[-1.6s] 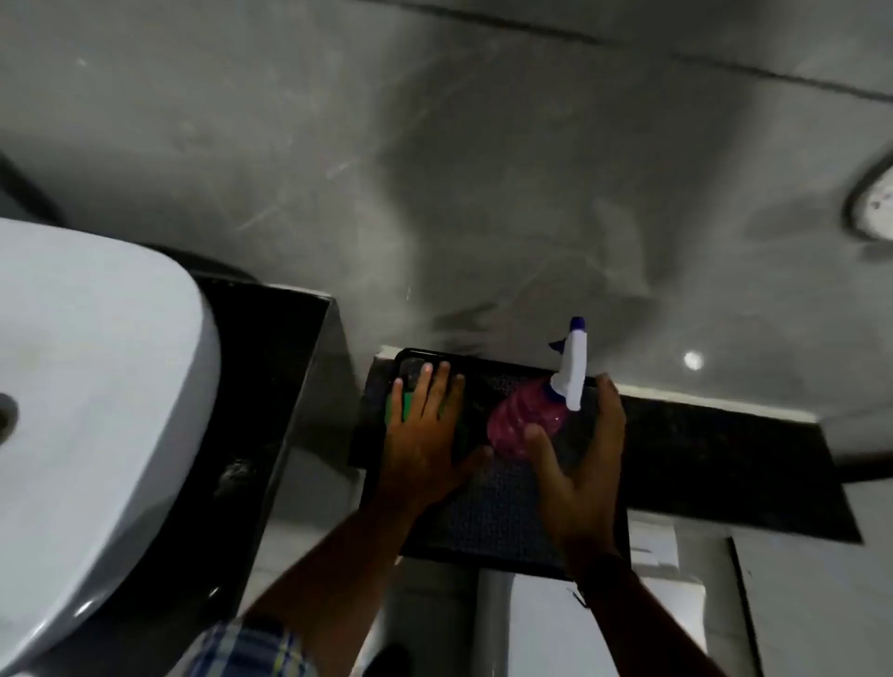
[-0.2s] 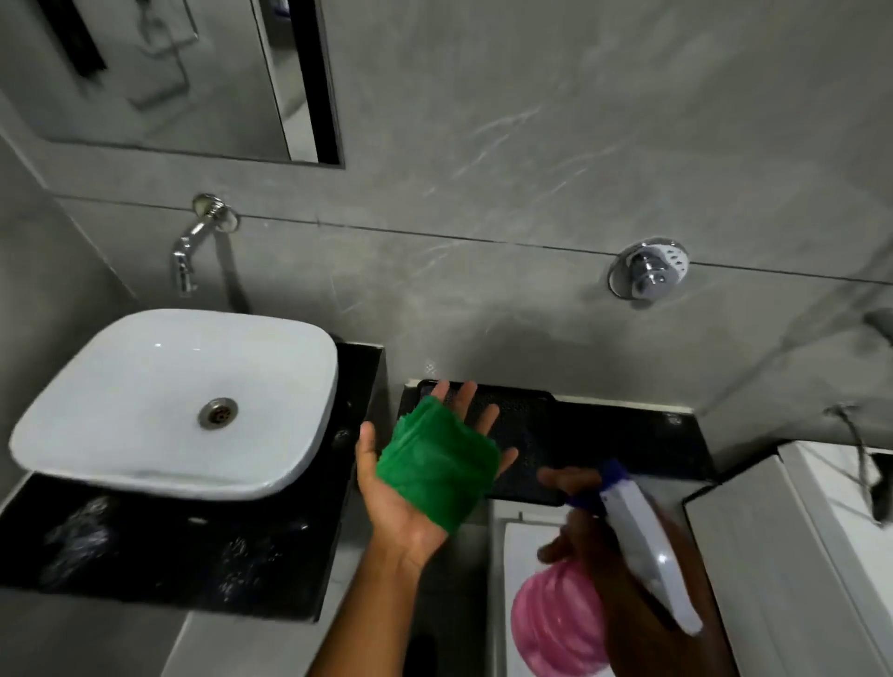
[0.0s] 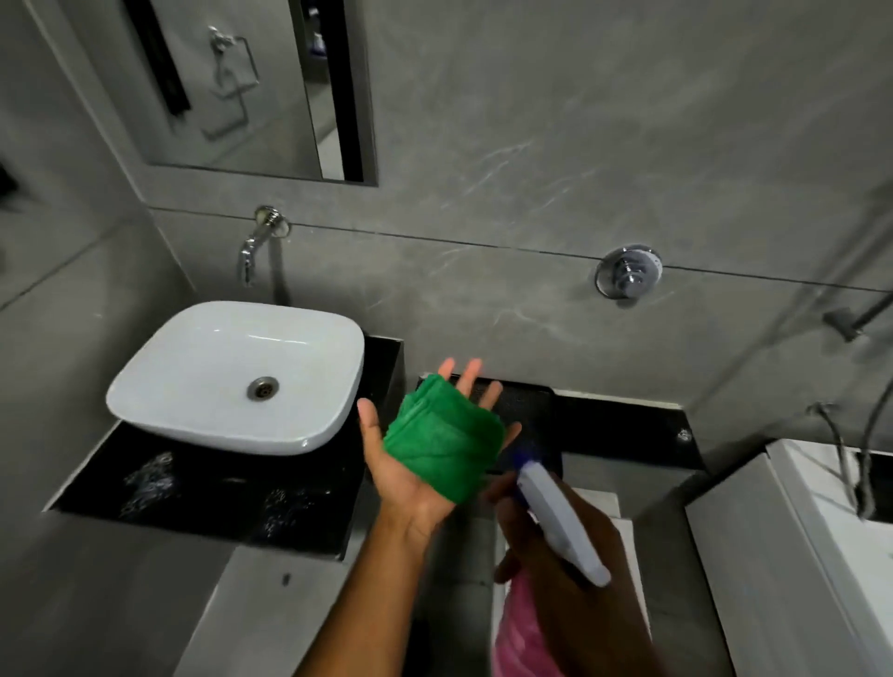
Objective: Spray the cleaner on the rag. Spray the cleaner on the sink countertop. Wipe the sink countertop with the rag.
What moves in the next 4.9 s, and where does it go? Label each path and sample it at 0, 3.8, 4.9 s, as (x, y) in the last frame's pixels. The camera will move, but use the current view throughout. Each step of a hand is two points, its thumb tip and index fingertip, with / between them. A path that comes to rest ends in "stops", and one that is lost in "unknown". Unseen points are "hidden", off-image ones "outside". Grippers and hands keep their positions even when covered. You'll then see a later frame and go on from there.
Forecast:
green rag: (444, 438) hidden (242, 504)
pink spray bottle: (539, 593) (515, 412) (515, 412)

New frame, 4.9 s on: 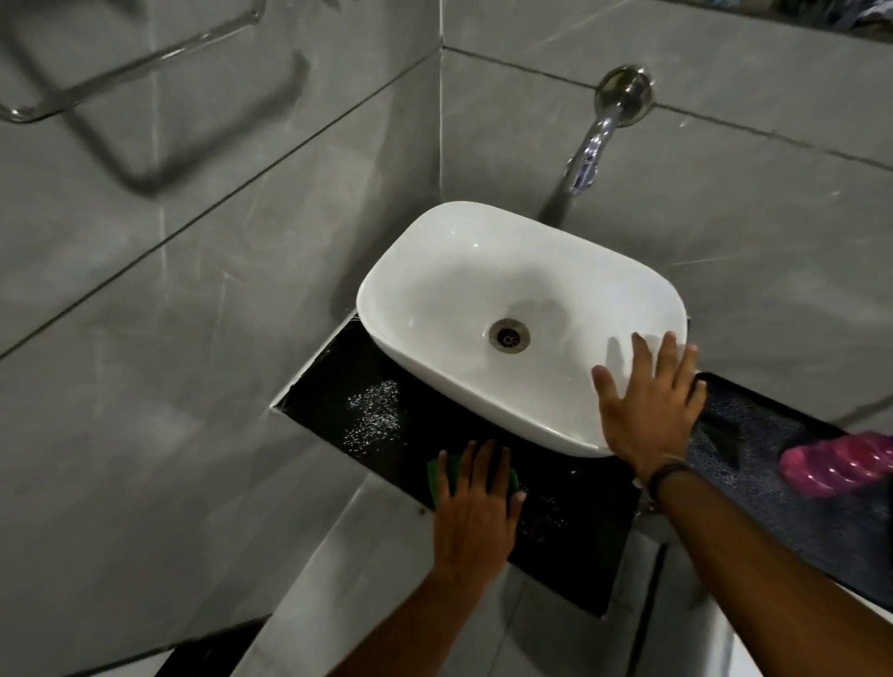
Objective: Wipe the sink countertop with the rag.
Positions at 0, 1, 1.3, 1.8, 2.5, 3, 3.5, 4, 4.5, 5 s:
green rag: (470, 477) (386, 382) (356, 368) (426, 456) (335, 348) (340, 378) (395, 452) (375, 410) (503, 467) (489, 465)
left hand: (518, 494)/(501, 456) (406, 398)/(401, 378) (364, 368)/(360, 350) (460, 488)/(472, 457) (364, 347)/(369, 347) (335, 382)/(337, 363) (415, 458)/(418, 444) (373, 408)/(370, 383) (535, 474)/(531, 449) (501, 466)/(520, 452)

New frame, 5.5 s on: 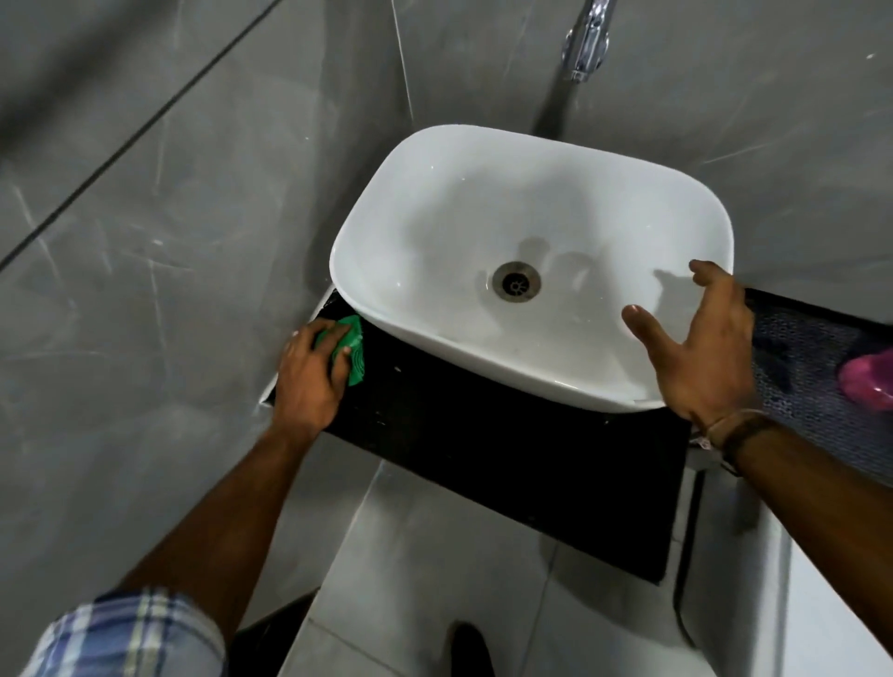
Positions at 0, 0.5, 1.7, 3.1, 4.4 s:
green rag: (342, 349) (486, 447) (680, 471) (712, 301) (592, 499)
left hand: (341, 352)/(338, 333) (513, 464)/(516, 432) (738, 367)/(763, 327) (735, 368)/(714, 312) (751, 362)/(740, 303)
right hand: (632, 309)/(693, 267) (635, 311)/(693, 267) (612, 468)/(620, 418) (677, 333)/(680, 297) (543, 512)/(569, 474)

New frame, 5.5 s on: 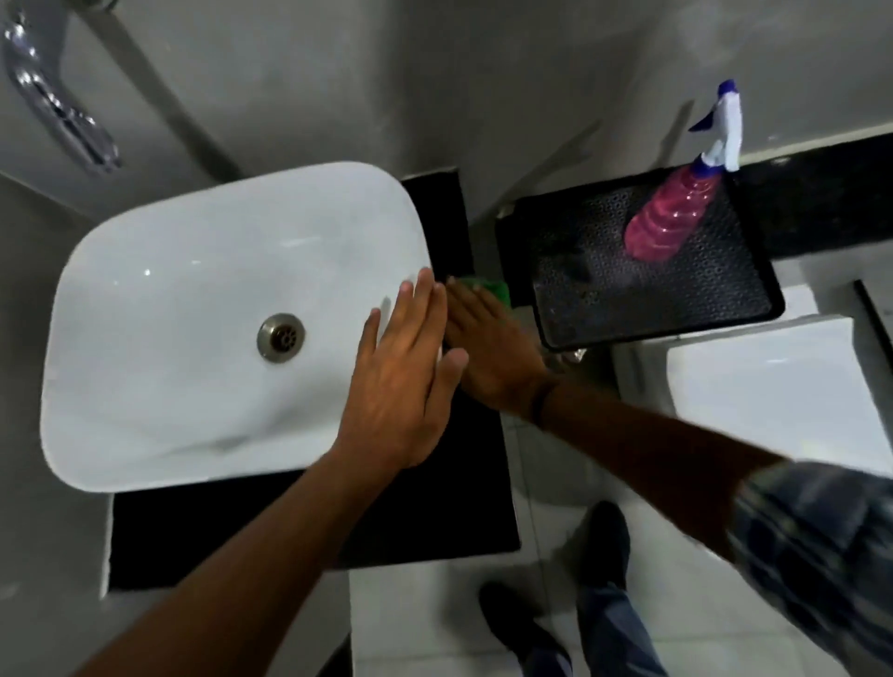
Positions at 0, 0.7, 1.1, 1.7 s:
green rag: (481, 296) (372, 487) (462, 459) (575, 265)
left hand: (458, 346)/(437, 285) (451, 343)/(433, 281) (464, 325)/(430, 264) (469, 310)/(433, 256)
right hand: (443, 347)/(436, 299) (303, 540)/(308, 480) (412, 522)/(425, 460) (560, 282)/(561, 253)

